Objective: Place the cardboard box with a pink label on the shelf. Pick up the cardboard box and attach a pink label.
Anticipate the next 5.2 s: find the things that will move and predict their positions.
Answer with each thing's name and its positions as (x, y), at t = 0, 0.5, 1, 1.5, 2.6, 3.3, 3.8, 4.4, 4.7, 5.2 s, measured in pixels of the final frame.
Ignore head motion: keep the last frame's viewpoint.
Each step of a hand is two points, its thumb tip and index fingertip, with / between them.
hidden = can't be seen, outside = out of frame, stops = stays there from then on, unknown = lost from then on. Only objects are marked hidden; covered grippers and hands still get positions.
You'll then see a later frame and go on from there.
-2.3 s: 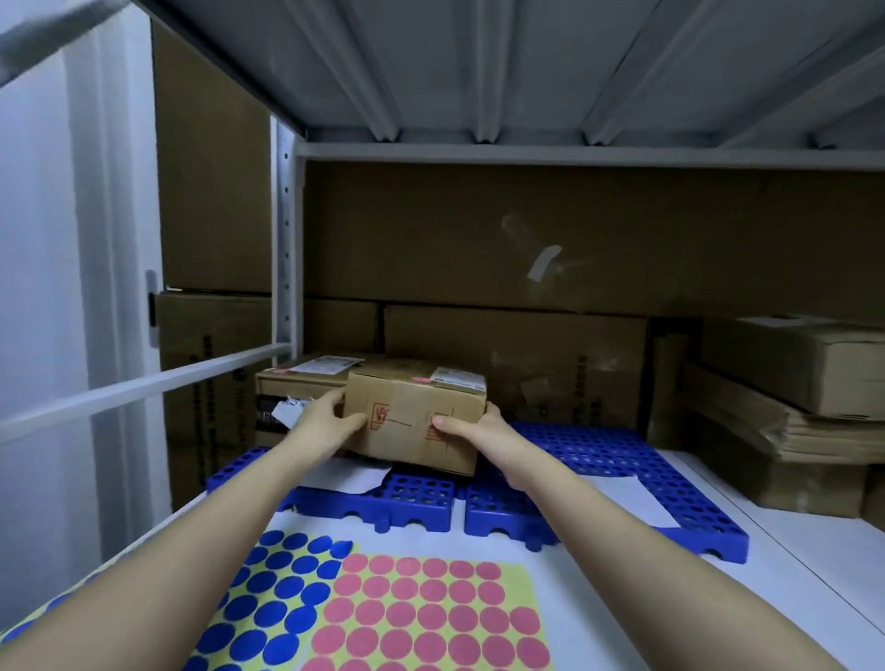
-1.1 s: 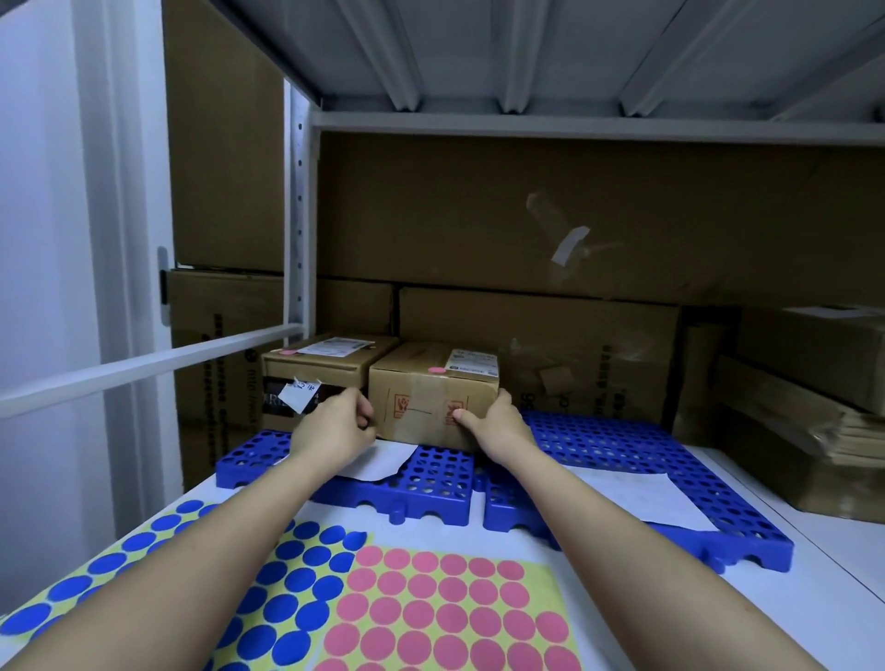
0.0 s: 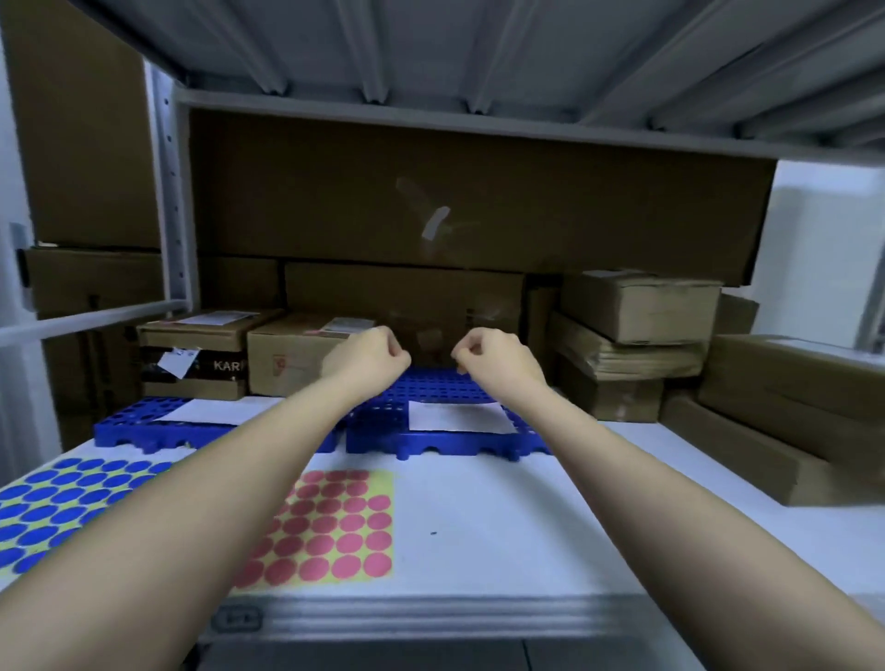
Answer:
cardboard box with 15H shipping label: (639, 306) (639, 306) (639, 306) (626, 310) (505, 318) (449, 339) (438, 348) (405, 339) (456, 354) (467, 389)
left hand: (406, 348)/(400, 357) (561, 362)/(543, 347) (637, 341)/(582, 316) (652, 278)/(600, 293) (499, 305)/(449, 302) (424, 391)/(392, 344) (430, 394)/(389, 348) (416, 383)/(404, 358) (387, 357)/(387, 347) (403, 361)/(383, 334)
right hand: (459, 345)/(449, 353) (612, 353)/(599, 360) (705, 332)/(747, 310) (709, 269)/(713, 292) (566, 319)/(564, 312) (497, 392)/(493, 354) (488, 412)/(493, 352) (488, 388)/(497, 357) (534, 363)/(533, 346) (550, 365)/(536, 351)

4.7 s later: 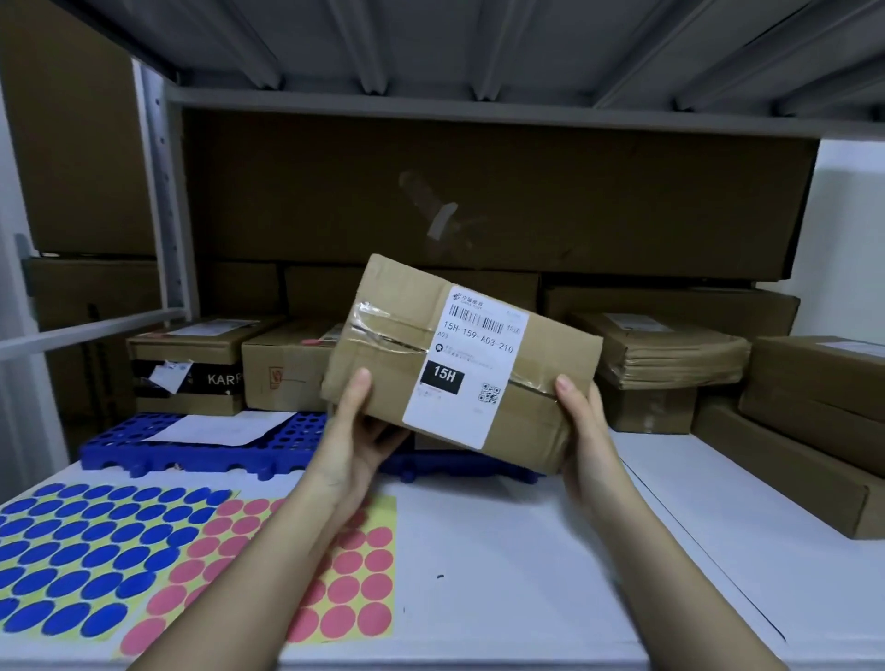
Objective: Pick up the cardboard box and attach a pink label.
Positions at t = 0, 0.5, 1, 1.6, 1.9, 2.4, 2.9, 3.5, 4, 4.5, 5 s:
cardboard box with 15H shipping label: (463, 365) (475, 406) (475, 402) (476, 398) (487, 404) (527, 452) (563, 510) stops
left hand: (381, 376)/(386, 359) (401, 378)/(381, 346) (391, 373)/(380, 341) (391, 361)/(387, 347) (394, 375)/(406, 367) (425, 398)/(443, 397) (463, 445)/(476, 456) (426, 432)/(422, 411) (319, 494)/(340, 480) (344, 560)/(353, 528) (359, 549)/(359, 514)
right hand: (552, 378)/(550, 356) (570, 379)/(554, 362) (571, 381)/(556, 370) (563, 387)/(554, 359) (576, 393)/(574, 371) (634, 419)/(596, 423) (664, 465)/(626, 448) (684, 436)/(677, 406) (370, 485)/(367, 482) (362, 524)/(346, 507) (372, 513)/(371, 510)

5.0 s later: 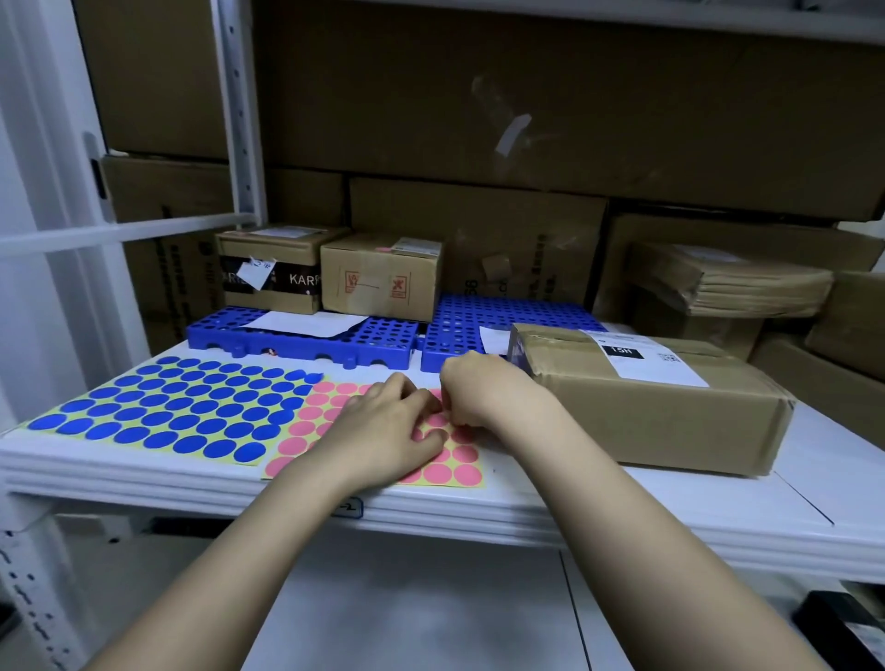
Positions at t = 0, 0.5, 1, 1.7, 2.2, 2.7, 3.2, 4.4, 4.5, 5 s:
round pink sticker: hidden (458, 419) (506, 383) (598, 314) (629, 334) (610, 348) (606, 366) (606, 383) (605, 381) (589, 379)
left hand: (449, 423)/(444, 399) (447, 423)/(448, 395) (447, 424)/(445, 399) (598, 314)/(597, 327) (616, 327)/(623, 323) (605, 337)/(601, 351) (621, 367)/(590, 372) (607, 369)/(585, 362) (608, 369)/(587, 357) (581, 360)/(589, 366)
right hand: (457, 398)/(454, 397) (454, 410)/(456, 391) (461, 358)/(452, 350) (598, 313)/(603, 295) (636, 331)/(638, 329) (684, 325)/(666, 326) (642, 382)/(632, 379) (628, 407)/(610, 365) (632, 410)/(609, 369) (598, 364)/(593, 363)

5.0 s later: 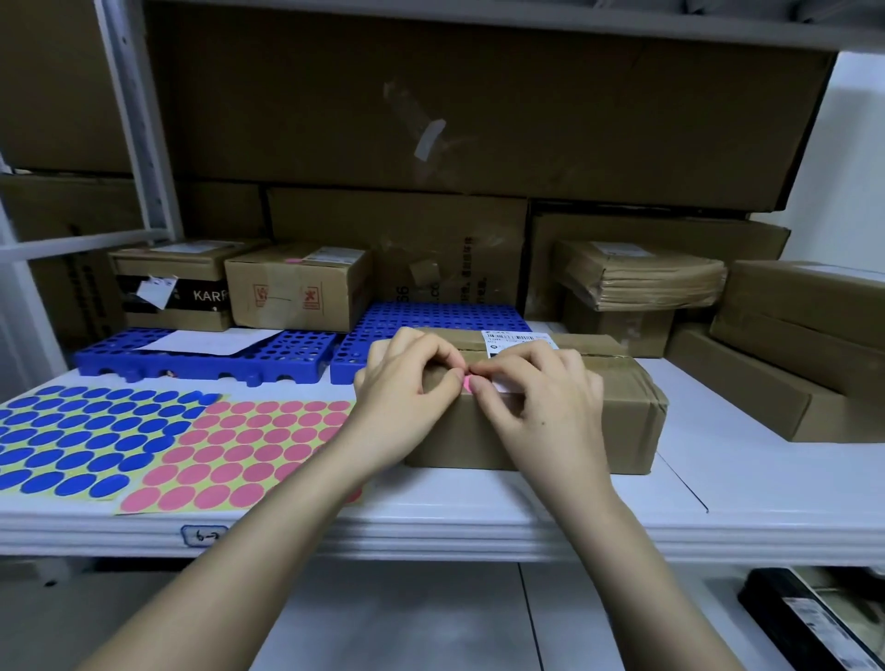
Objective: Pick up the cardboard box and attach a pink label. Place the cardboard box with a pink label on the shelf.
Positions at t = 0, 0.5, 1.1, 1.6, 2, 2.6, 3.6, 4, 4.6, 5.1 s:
cardboard box with 15H shipping label: (532, 403) (532, 403) (498, 376) (342, 316) (189, 307) (131, 312) (147, 321) (146, 321) (142, 320) (126, 309)
round pink sticker: (467, 383) (477, 376) (451, 355) (290, 286) (111, 271) (57, 284) (72, 290) (71, 289) (62, 289) (37, 283)
left hand: (460, 365)/(464, 370) (419, 356)/(411, 313) (415, 334)/(420, 323) (241, 265)/(247, 268) (66, 245)/(79, 269) (9, 268)/(37, 286) (18, 271)/(37, 291) (31, 280)/(43, 291) (18, 272)/(29, 287) outside
right hand: (470, 368)/(471, 367) (603, 363)/(613, 322) (611, 347)/(601, 337) (456, 276)/(465, 271) (254, 264)/(319, 261) (178, 299)/(260, 272) (184, 306)/(266, 284) (180, 306)/(255, 283) (170, 317)/(255, 283) (167, 300)/(244, 276)

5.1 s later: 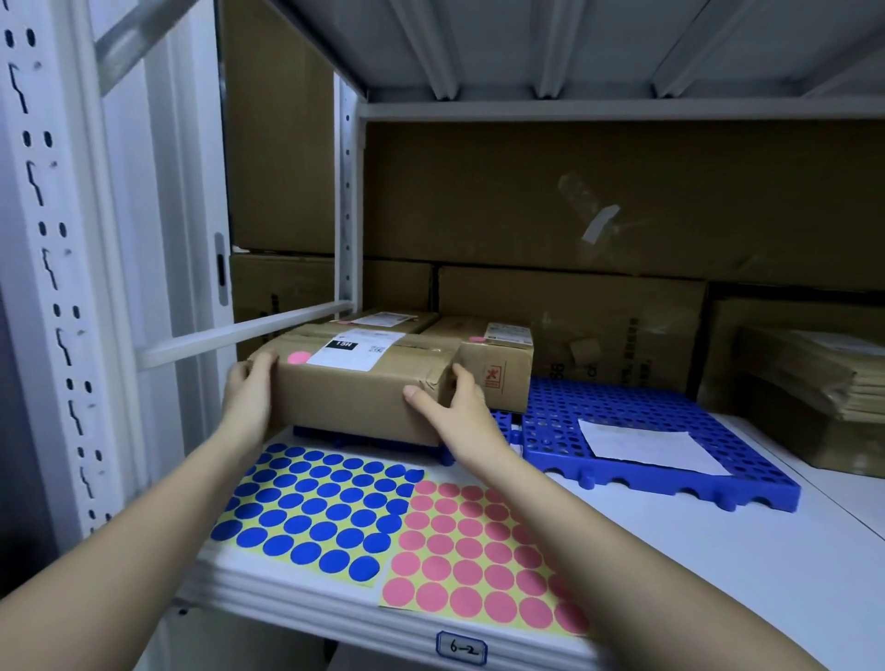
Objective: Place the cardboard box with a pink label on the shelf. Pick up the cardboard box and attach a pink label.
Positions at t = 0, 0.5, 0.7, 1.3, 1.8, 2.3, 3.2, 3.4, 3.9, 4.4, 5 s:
cardboard box with 15H shipping label: (359, 383) (396, 293) (394, 294) (373, 282) (378, 298) stops
round pink sticker: (297, 357) (359, 254) (374, 257) hidden hidden hidden hidden hidden hidden hidden hidden
left hand: (269, 348)/(261, 353) (319, 273)/(304, 268) (342, 283)/(316, 270) (374, 277)/(311, 244) (416, 295)/(342, 257) (337, 330)/(320, 323) (340, 311)/(331, 317) (342, 315)/(330, 318) (400, 310)/(397, 290) (657, 356)/(653, 365) outside
right hand: (405, 381)/(453, 357) (476, 268)/(483, 287) (477, 257)/(480, 277) (440, 292)/(461, 283) (404, 340)/(415, 328) (424, 334)/(433, 315) (388, 313)/(419, 314) (392, 312)/(421, 313) (485, 328)/(481, 330) (712, 349)/(697, 359) outside

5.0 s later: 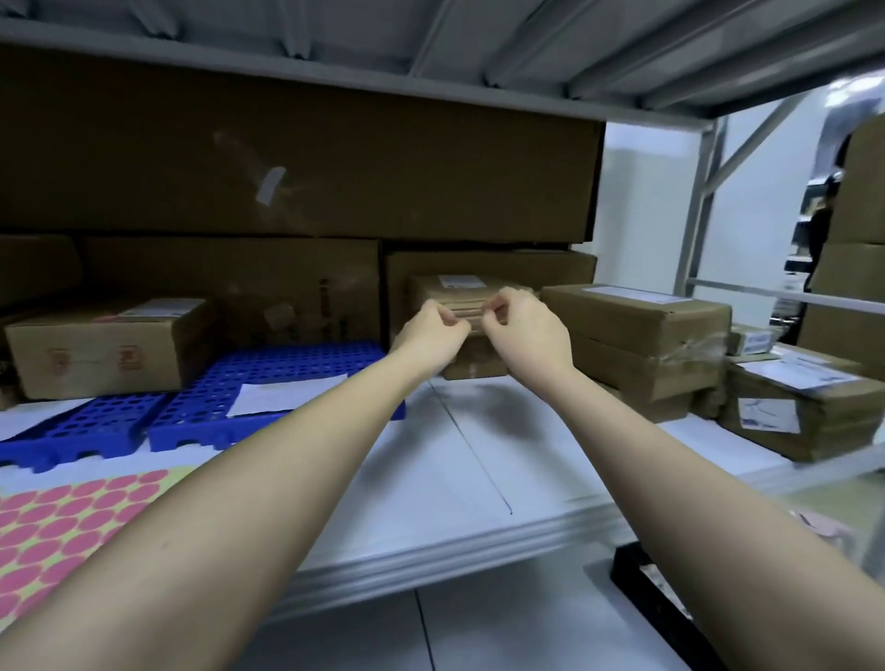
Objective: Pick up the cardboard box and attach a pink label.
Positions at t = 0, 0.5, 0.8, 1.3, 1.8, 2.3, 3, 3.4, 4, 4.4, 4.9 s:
small cardboard box with large white label: (799, 405) (799, 405) (799, 405) (820, 404) (851, 394) (800, 268) (438, 295) (316, 332) (308, 357) (309, 364) (305, 370)
left hand: (464, 321)/(456, 318) (580, 292)/(580, 291) (707, 311)/(705, 303) (796, 418)/(740, 375) (786, 399)/(757, 360) (713, 260)/(679, 230) (406, 306)/(393, 279) (271, 346)/(269, 337) (262, 384)/(264, 357) (254, 391)/(259, 364) (247, 390)/(266, 366)
right hand: (493, 307)/(488, 307) (609, 276)/(598, 274) (763, 279)/(748, 272) (822, 377)/outside (869, 376)/outside (834, 289)/(841, 276) (469, 312)/(469, 287) (343, 338)/(354, 312) (331, 384)/(347, 328) (335, 371)/(350, 332) (334, 374)/(352, 329)

